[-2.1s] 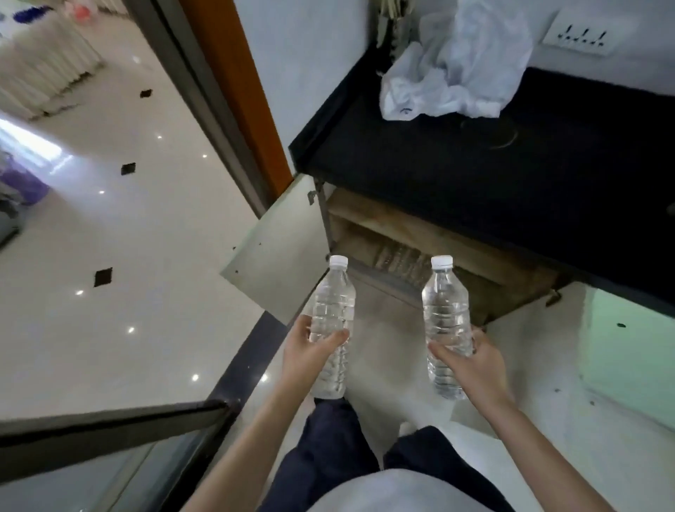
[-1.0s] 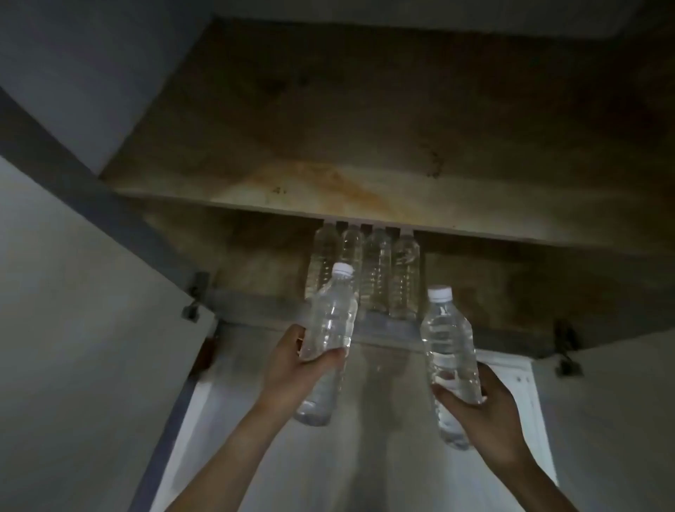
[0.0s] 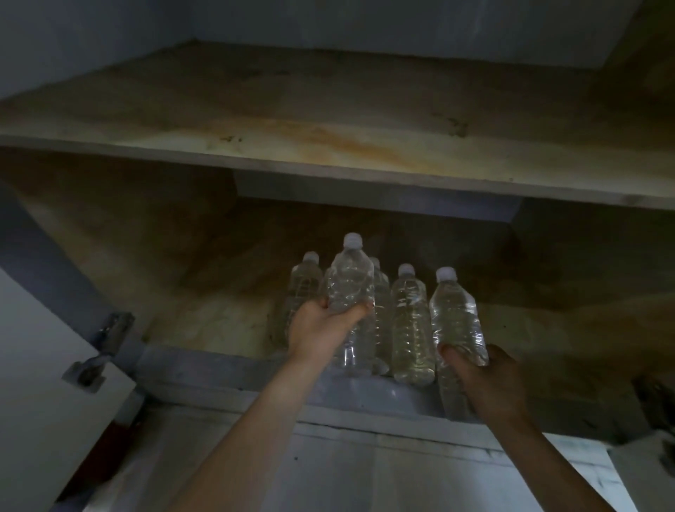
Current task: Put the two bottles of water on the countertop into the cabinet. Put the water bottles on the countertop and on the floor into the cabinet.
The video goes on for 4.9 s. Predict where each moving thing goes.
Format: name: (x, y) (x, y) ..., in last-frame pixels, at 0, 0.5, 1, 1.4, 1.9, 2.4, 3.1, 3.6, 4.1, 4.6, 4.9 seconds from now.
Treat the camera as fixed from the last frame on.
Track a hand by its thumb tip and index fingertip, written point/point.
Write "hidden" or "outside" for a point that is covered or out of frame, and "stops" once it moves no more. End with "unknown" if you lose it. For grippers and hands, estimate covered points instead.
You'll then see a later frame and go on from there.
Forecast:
clear water bottle with white cap: (351, 304) (366, 309) (359, 295) (360, 285) (360, 297) (433, 135) hidden hidden hidden hidden hidden
clear water bottle with white cap: (458, 340) (452, 345) (451, 339) (447, 328) (447, 330) (563, 210) hidden hidden hidden hidden hidden
left hand: (369, 302)/(355, 310) (380, 327)/(359, 301) (381, 341)/(345, 295) (386, 327)/(345, 286) (382, 339)/(346, 292) unknown
right hand: (440, 347)/(451, 351) (440, 351)/(444, 349) (444, 355)/(455, 334) (441, 346)/(452, 320) (440, 349)/(451, 322) outside/(674, 363) unknown

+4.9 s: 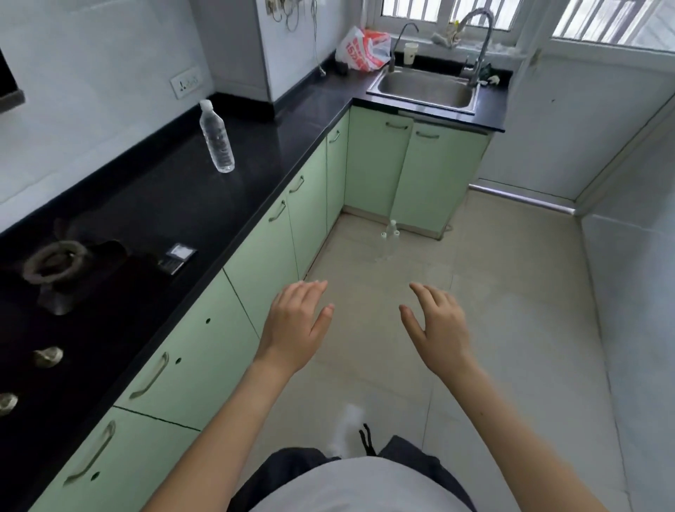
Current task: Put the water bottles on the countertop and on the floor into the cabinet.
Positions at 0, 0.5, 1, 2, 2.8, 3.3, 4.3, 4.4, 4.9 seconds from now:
ribbed clear water bottle with white cap: (217, 138) (217, 138) (217, 138) (217, 142) (289, 116) (385, 152) (364, 243) stops
left hand: (328, 303)/(321, 288) (300, 210)/(290, 210) (252, 139)/(241, 144) (233, 147)/(211, 140) (301, 126)/(292, 117) (396, 157)/(386, 152) (370, 248)/(365, 244) stops
right hand: (404, 304)/(413, 290) (349, 204)/(352, 194) (296, 138)/(294, 130) (265, 135)/(265, 131) (333, 121)/(337, 115) (430, 150)/(434, 152) (395, 248)/(402, 241) (390, 252)/(397, 245) (395, 251)/(401, 246)

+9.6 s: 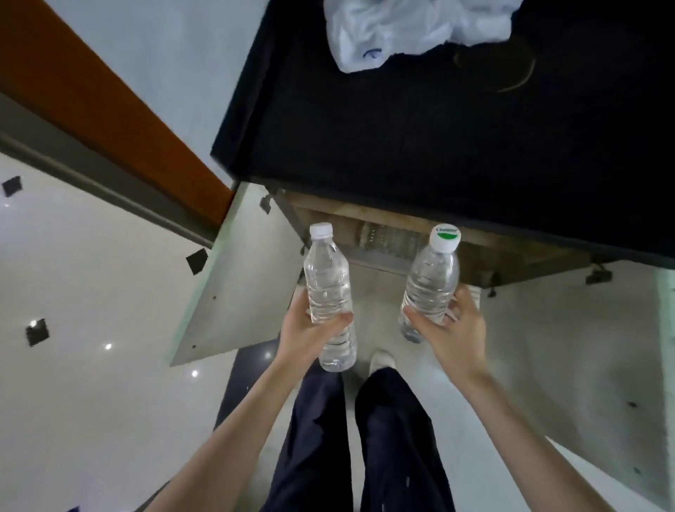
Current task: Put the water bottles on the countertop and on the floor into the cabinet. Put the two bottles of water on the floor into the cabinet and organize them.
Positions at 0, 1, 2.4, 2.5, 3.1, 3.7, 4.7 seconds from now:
ribbed clear water bottle with white cap: (330, 299) (355, 252) (353, 228) (353, 228) (353, 228) hidden hidden
water bottle with green-and-white cap: (430, 283) (404, 265) (405, 239) (406, 238) (404, 237) hidden hidden
left hand: (350, 319)/(335, 299) (362, 257)/(359, 251) (358, 230)/(354, 227) (358, 230)/(354, 226) (354, 258)/(350, 249) (432, 282)/(430, 254) outside
right hand: (410, 313)/(431, 293) (395, 273)/(403, 266) (407, 241)/(408, 237) (407, 241)/(408, 237) (402, 262)/(410, 253) (518, 312)/(537, 290) outside

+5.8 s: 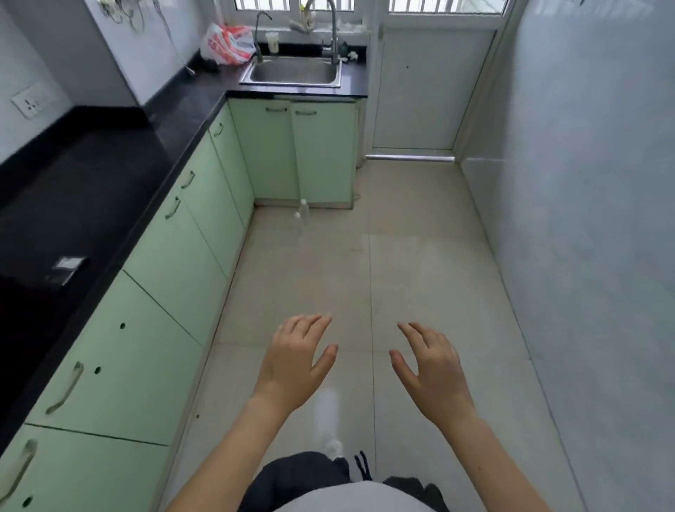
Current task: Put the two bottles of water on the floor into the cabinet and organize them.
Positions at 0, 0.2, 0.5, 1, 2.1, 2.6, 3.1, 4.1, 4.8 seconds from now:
water bottle with green-and-white cap: (298, 225) (298, 225) (298, 225) (298, 225) (298, 225) (298, 225) (298, 225) (305, 225) (322, 127)
clear water bottle with wide white cap: (305, 212) (305, 212) (305, 212) (305, 212) (305, 212) (305, 212) (305, 212) (314, 209) (333, 97)
left hand: (333, 342)/(327, 319) (312, 258)/(306, 245) (310, 218)/(303, 215) (300, 129)/(294, 132) (305, 99)/(297, 111) (315, 134)/(304, 141) (308, 228)/(299, 231) (313, 228)/(304, 229) (332, 135)/(321, 137)
right hand: (395, 351)/(402, 330) (375, 260)/(382, 247) (359, 207)/(364, 203) (333, 125)/(334, 124) (325, 91)/(321, 96) (328, 118)/(321, 119) (323, 207)/(319, 206) (317, 219)/(314, 213) (337, 112)/(333, 108)

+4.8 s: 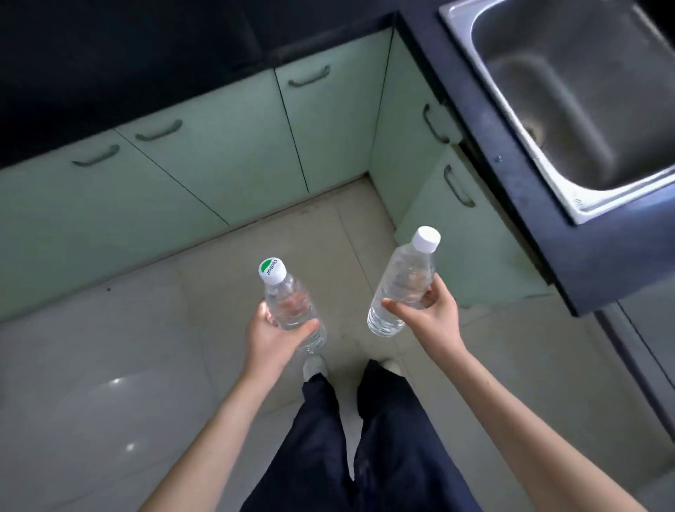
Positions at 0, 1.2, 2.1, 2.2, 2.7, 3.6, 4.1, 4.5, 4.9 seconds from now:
water bottle with green-and-white cap: (293, 306) outside outside outside outside outside outside outside outside
clear water bottle with wide white cap: (403, 283) outside outside outside outside outside outside outside outside
left hand: (317, 326)/(296, 304) outside outside outside outside outside outside outside outside
right hand: (386, 304)/(404, 282) outside outside outside outside outside outside outside outside

